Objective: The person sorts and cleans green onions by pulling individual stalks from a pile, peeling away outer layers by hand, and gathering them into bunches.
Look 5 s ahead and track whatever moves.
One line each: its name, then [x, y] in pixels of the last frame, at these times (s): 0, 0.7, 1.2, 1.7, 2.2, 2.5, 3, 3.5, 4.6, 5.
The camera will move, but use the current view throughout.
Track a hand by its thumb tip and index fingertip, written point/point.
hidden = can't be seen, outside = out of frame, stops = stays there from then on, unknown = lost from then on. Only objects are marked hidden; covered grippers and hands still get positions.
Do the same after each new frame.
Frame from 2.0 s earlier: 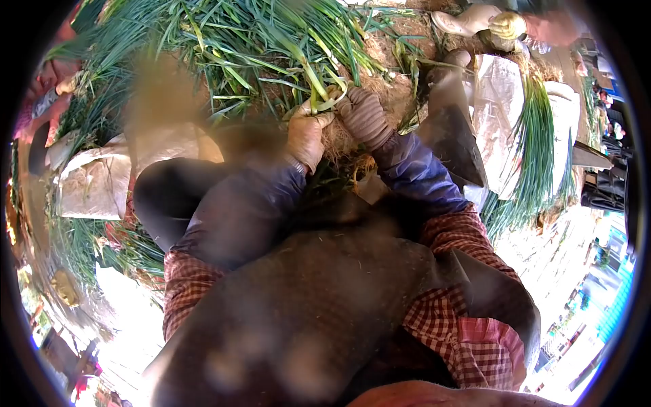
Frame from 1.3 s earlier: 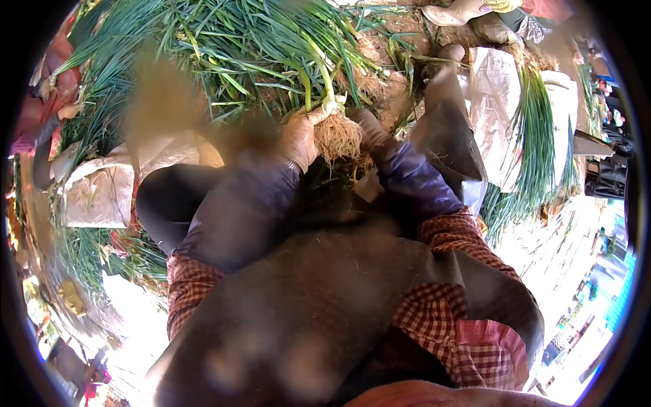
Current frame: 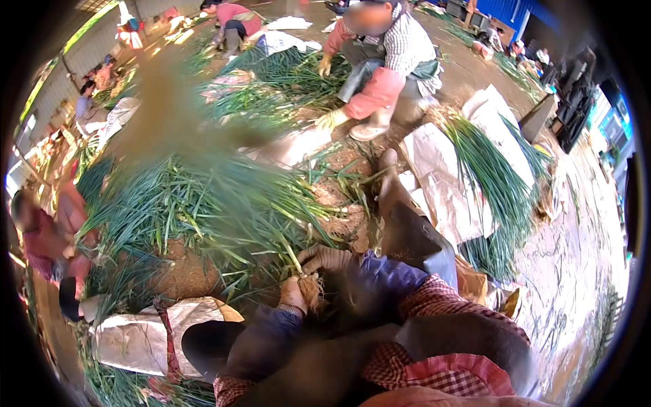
bunch of green onions: [288, 250] [278, 245] [234, 243] [252, 253] [256, 246] [272, 243] [270, 250] [262, 252] [270, 242] [278, 241]
left hand: [298, 271]/[304, 271] [295, 261]/[299, 257] [259, 259]/[263, 253] [275, 259]/[286, 254] [271, 249]/[276, 244] [290, 256]/[287, 249] [294, 267]/[289, 253] [278, 266]/[279, 260] [291, 258]/[293, 255] [296, 258]/[298, 251]
right hand: [304, 272]/[294, 267] [324, 276]/[326, 273] [311, 231]/[309, 225] [297, 240]/[301, 239] [296, 221]/[306, 228] [285, 240]/[286, 247] [280, 220]/[285, 220] [288, 266]/[289, 274] [288, 254]/[295, 254] [297, 239]/[296, 244]

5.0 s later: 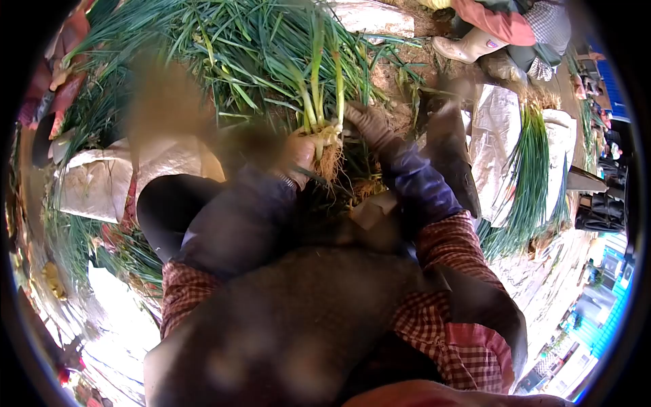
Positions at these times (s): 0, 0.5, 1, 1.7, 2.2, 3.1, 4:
bunch of green onions: [316, 100] [313, 105] [319, 103] [309, 102] [321, 103] [317, 93] [288, 96]
left hand: [330, 132]/[334, 124] [329, 137]/[329, 134] [325, 133]/[332, 133] [320, 132]/[322, 121] [328, 152]/[332, 131] [332, 135]/[342, 125] [316, 128]/[316, 115]
right hand: [340, 108]/[333, 113] [340, 130]/[333, 124] [346, 98]/[332, 99] [335, 169]/[335, 169] [338, 153]/[324, 140] [335, 158]/[323, 149] [382, 91]/[387, 96]

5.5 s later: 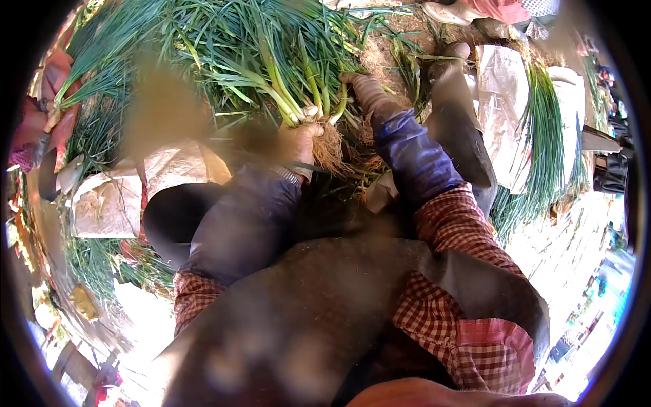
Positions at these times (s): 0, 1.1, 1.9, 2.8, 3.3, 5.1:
bunch of green onions: [288, 94] [295, 92] [285, 88] [281, 88] [291, 94] [305, 99]
left hand: [317, 128]/[314, 109] [323, 134]/[324, 117] [309, 124]/[308, 109] [303, 118]/[306, 103] [311, 128]/[319, 121] [327, 137]/[333, 124]
right hand: [338, 77]/[338, 81] [318, 74]/[319, 81] [363, 109]/[350, 90] [366, 174]/[352, 158] [332, 133]/[328, 132] [341, 113]/[333, 114]

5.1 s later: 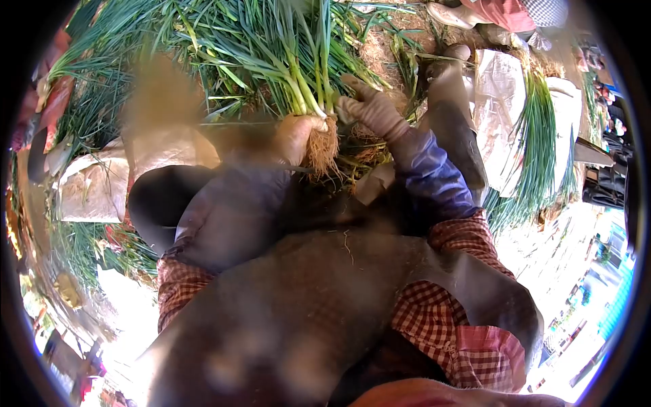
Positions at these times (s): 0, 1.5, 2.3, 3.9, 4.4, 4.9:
bunch of green onions: [303, 85] [273, 69] [294, 74] [294, 83] [299, 84] [290, 81]
single green onion stalk: hidden [403, 27] [388, 59] [355, 69] [339, 56] hidden
left hand: [322, 125]/[329, 112] [304, 111]/[313, 89] [322, 119]/[329, 96] [308, 120]/[315, 115] [324, 125]/[332, 112] [316, 118]/[322, 102]
right hand: [338, 103]/[330, 103] [397, 61]/[405, 66] [352, 94]/[348, 101] [353, 105]/[352, 101] [330, 94]/[322, 94] [336, 102]/[331, 98]

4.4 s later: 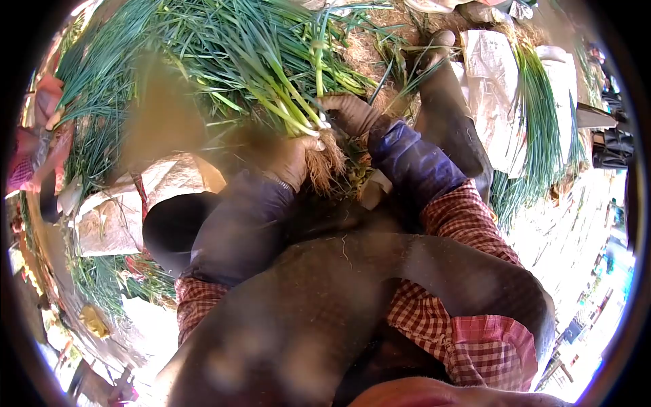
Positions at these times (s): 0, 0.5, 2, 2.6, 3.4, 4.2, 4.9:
bunch of green onions: [285, 102] [276, 100] [231, 116] [236, 126] [265, 112] [288, 110] [278, 118]
left hand: [315, 138]/[323, 123] [306, 132]/[311, 115] [259, 162]/[274, 136] [266, 177]/[277, 142] [299, 166]/[305, 134] [323, 156]/[331, 126] [316, 161]/[321, 136]
right hand: [317, 106]/[310, 107] [324, 113]/[318, 110] [323, 181]/[321, 174] [311, 110]/[315, 109] [379, 80]/[385, 64] [372, 104]/[371, 96] [302, 130]/[299, 127]

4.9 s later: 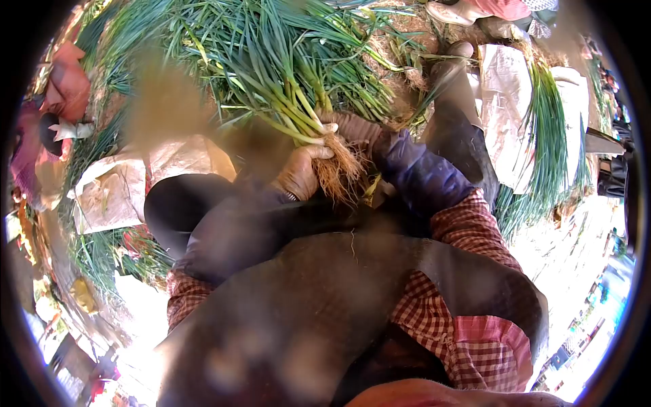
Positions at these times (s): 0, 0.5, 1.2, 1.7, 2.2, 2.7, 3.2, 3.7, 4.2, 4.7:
bunch of green onions: [295, 107] [293, 98] [299, 106] [300, 108] [295, 107] [293, 100] [307, 91] [312, 98] [320, 100] [330, 118]
left hand: [329, 151]/[336, 128] [322, 139]/[335, 121] [337, 150]/[331, 136] [337, 154]/[333, 141] [328, 144]/[327, 132] [327, 142]/[332, 132] [309, 141]/[334, 121] [311, 146]/[336, 134] [319, 151]/[347, 136] [341, 182]/[364, 156]
right hand: [317, 122]/[313, 119] [365, 102]/[356, 97] [334, 94]/[343, 89] [325, 85]/[332, 78] [348, 70]/[351, 75] [323, 96]/[317, 101] [344, 60]/[328, 64] [335, 131]/[337, 134] [364, 80]/[369, 63] [341, 21]/[333, 29]

